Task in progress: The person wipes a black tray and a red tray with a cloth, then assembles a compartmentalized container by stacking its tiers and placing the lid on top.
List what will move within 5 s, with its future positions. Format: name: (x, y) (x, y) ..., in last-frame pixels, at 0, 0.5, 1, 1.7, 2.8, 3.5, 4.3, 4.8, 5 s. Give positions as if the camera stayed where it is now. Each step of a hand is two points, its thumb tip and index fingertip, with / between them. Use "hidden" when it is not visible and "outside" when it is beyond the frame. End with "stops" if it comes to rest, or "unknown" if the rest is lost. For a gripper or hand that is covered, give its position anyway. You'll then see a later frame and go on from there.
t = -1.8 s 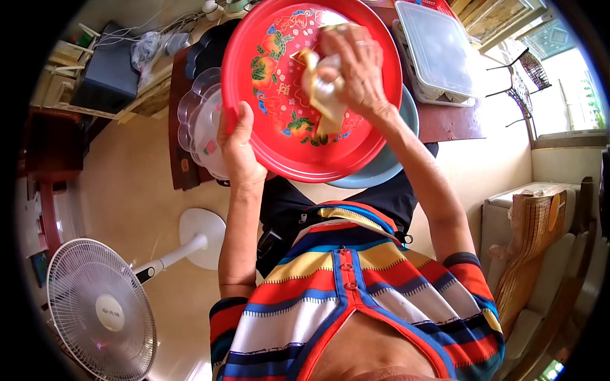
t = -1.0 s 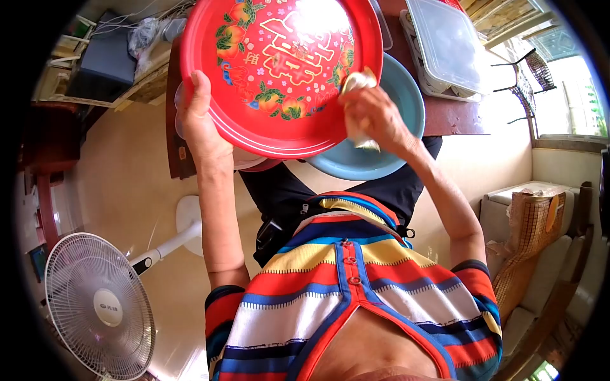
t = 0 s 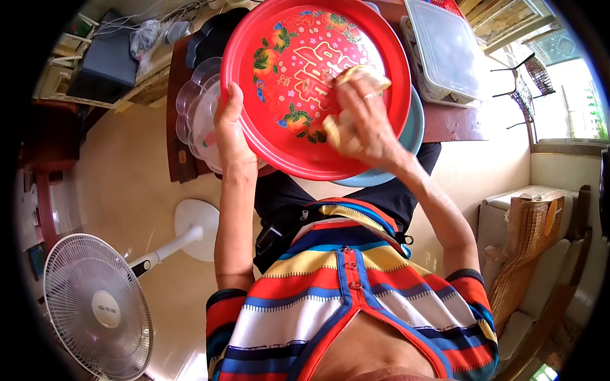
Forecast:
round red floral tray: (315, 86) (333, 99) (347, 100) (365, 105) (301, 37) (305, 57) (313, 79) (324, 74) (303, 63)
white cloth with yellow edging: (355, 103) (337, 78) (321, 98) (324, 54) (339, 108) (376, 99) (369, 78) (329, 117) (364, 110)
left hand: (232, 81)/(246, 71) (245, 88)/(262, 77) (262, 79)/(281, 72) (287, 98)/(286, 66) (272, 90)/(230, 61) (234, 73)/(230, 59) (233, 86)/(244, 75) (227, 78)/(247, 67) (217, 74)/(228, 59)
right hand: (334, 127)/(340, 84) (324, 65)/(323, 37) (301, 110)/(292, 79) (322, 85)/(299, 57) (348, 89)/(347, 85) (365, 96)/(384, 65) (371, 54)/(364, 42) (303, 154)/(288, 148) (344, 141)/(332, 135)

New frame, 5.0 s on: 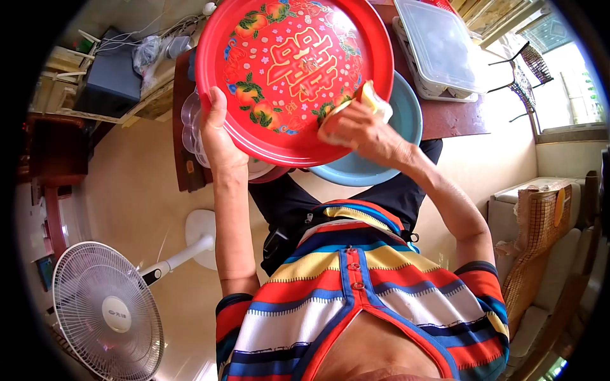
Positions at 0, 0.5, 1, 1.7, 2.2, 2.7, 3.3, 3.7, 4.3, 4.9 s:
round red floral tray: (295, 69) (313, 63) (351, 60) (358, 37) (371, 56) (358, 54) (293, 23) (326, 48) (355, 87) (335, 72)
white cloth with yellow edging: (358, 110) (409, 137) (429, 127) (400, 62) (419, 63) (414, 56) (376, 100) (389, 68) (374, 56) (410, 66)
left hand: (215, 85)/(224, 69) (210, 81)/(227, 68) (373, 163)/(385, 105) (358, 110)/(354, 72) (355, 129)/(356, 103) (333, 141)/(327, 110) (268, 90)/(237, 47) (299, 117)/(274, 63) (313, 127)/(309, 80) (268, 124)/(264, 71)
right hand: (341, 140)/(329, 135) (400, 84)/(404, 71) (429, 67)/(432, 61) (385, 103)/(409, 44) outside outside (383, 76)/(391, 65) (384, 43)/(386, 20) (355, 25)/outside (405, 6)/outside

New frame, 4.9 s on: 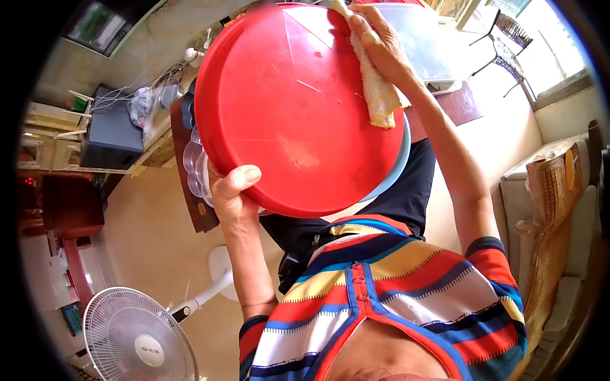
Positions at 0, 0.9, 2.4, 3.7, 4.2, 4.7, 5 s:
round red floral tray: (300, 109) (273, 96) (317, 105) (289, 102) (298, 116) (280, 90) (324, 94)
white cloth with yellow edging: (376, 78) (379, 113) (321, 47) (333, 102) (358, 90) (434, 115) (412, 115)
left hand: (248, 173)/(237, 124) (189, 114)/(196, 93) (325, 171)/(318, 147) (265, 181)/(248, 131) (265, 199)/(249, 140) (289, 165)/(275, 134) (305, 160)/(331, 131)
right hand: (352, 20)/(350, 12) (376, 60)/(364, 63) (310, 69)/(305, 56) (302, 96)/(298, 72) (336, 29)/(332, 15) (421, 88)/(415, 81) (420, 91)/(418, 84)

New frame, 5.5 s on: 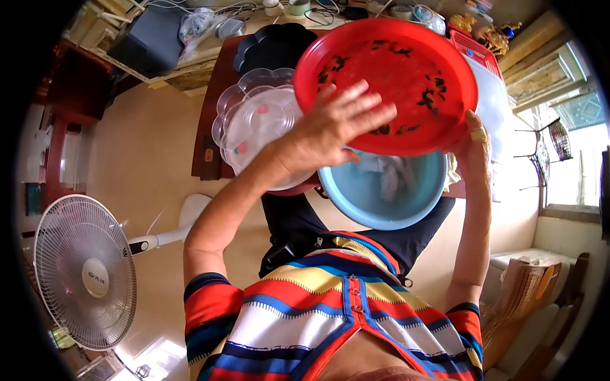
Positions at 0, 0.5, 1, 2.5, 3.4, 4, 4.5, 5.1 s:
round red floral tray: (386, 86) (379, 18) (354, 9) (284, 58) (278, 65) stops
clear scalloped divider tier: (261, 119) (261, 119) (261, 119) (261, 119) (264, 125) (246, 117) (260, 63) (273, 51)
left hand: (353, 132)/(387, 113) (238, 60)/(233, 68) (250, 76)/(249, 80) (249, 68)/(249, 70) (226, 136)/(218, 133) (201, 142)/(203, 136) (211, 82)/(213, 79) (235, 64)/(235, 63)
right hand: (470, 109)/(453, 106) (411, 39)/(421, 35) (370, 24)/(392, 15) (302, 80)/(312, 89) (311, 106)/(315, 96) (315, 129)/(318, 107) (343, 199)/(344, 178) (356, 200)/(356, 186)

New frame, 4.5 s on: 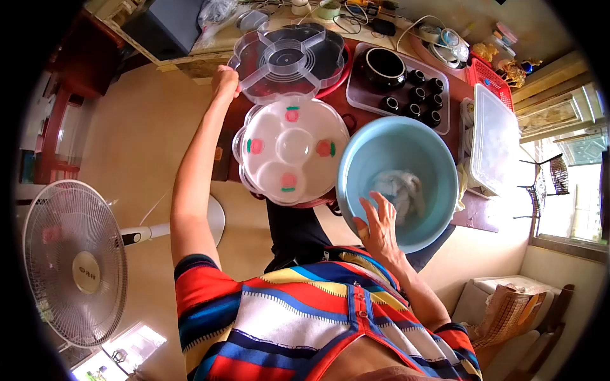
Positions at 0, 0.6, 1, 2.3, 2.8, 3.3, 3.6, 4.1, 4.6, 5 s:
clear scalloped divider tier: (287, 63) (300, 52) (303, 53) stops
clear lid with rose prints: (291, 148) (291, 148) (291, 148) (282, 150) (300, 127) (325, 131) (299, 72) (309, 51) stops
left hand: (230, 75)/(232, 72) (258, 59)/(257, 58) (267, 54)/(257, 60) (242, 149)/(237, 150) (243, 129)/(246, 116) (304, 131)/(299, 116) (280, 79)/(275, 70) (305, 46)/(301, 47) (306, 45)/(304, 46) (305, 49)/(303, 37)
right hand: (359, 220)/(363, 200) (371, 222)/(374, 209) (372, 222)/(373, 210) (327, 219)/(328, 195) (313, 180)/(310, 157) (325, 180)/(326, 152) (339, 212)/(354, 176) (344, 229)/(348, 200) stops

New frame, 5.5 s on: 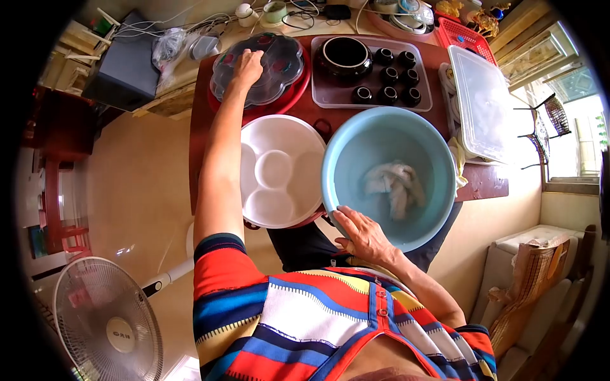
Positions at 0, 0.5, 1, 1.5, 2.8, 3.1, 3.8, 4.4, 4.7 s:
white round compartment tray: (274, 170) (274, 170) (274, 170) (274, 170) (227, 164) (234, 134) (247, 140) (260, 158) (245, 122)
left hand: (256, 60)/(261, 51) (256, 58)/(259, 53) (255, 62)/(258, 54) (222, 120)/(212, 109) (209, 216)/(219, 220) (205, 187)/(211, 191) (211, 179)/(217, 192) (217, 186)/(222, 194) (202, 158)/(208, 168)

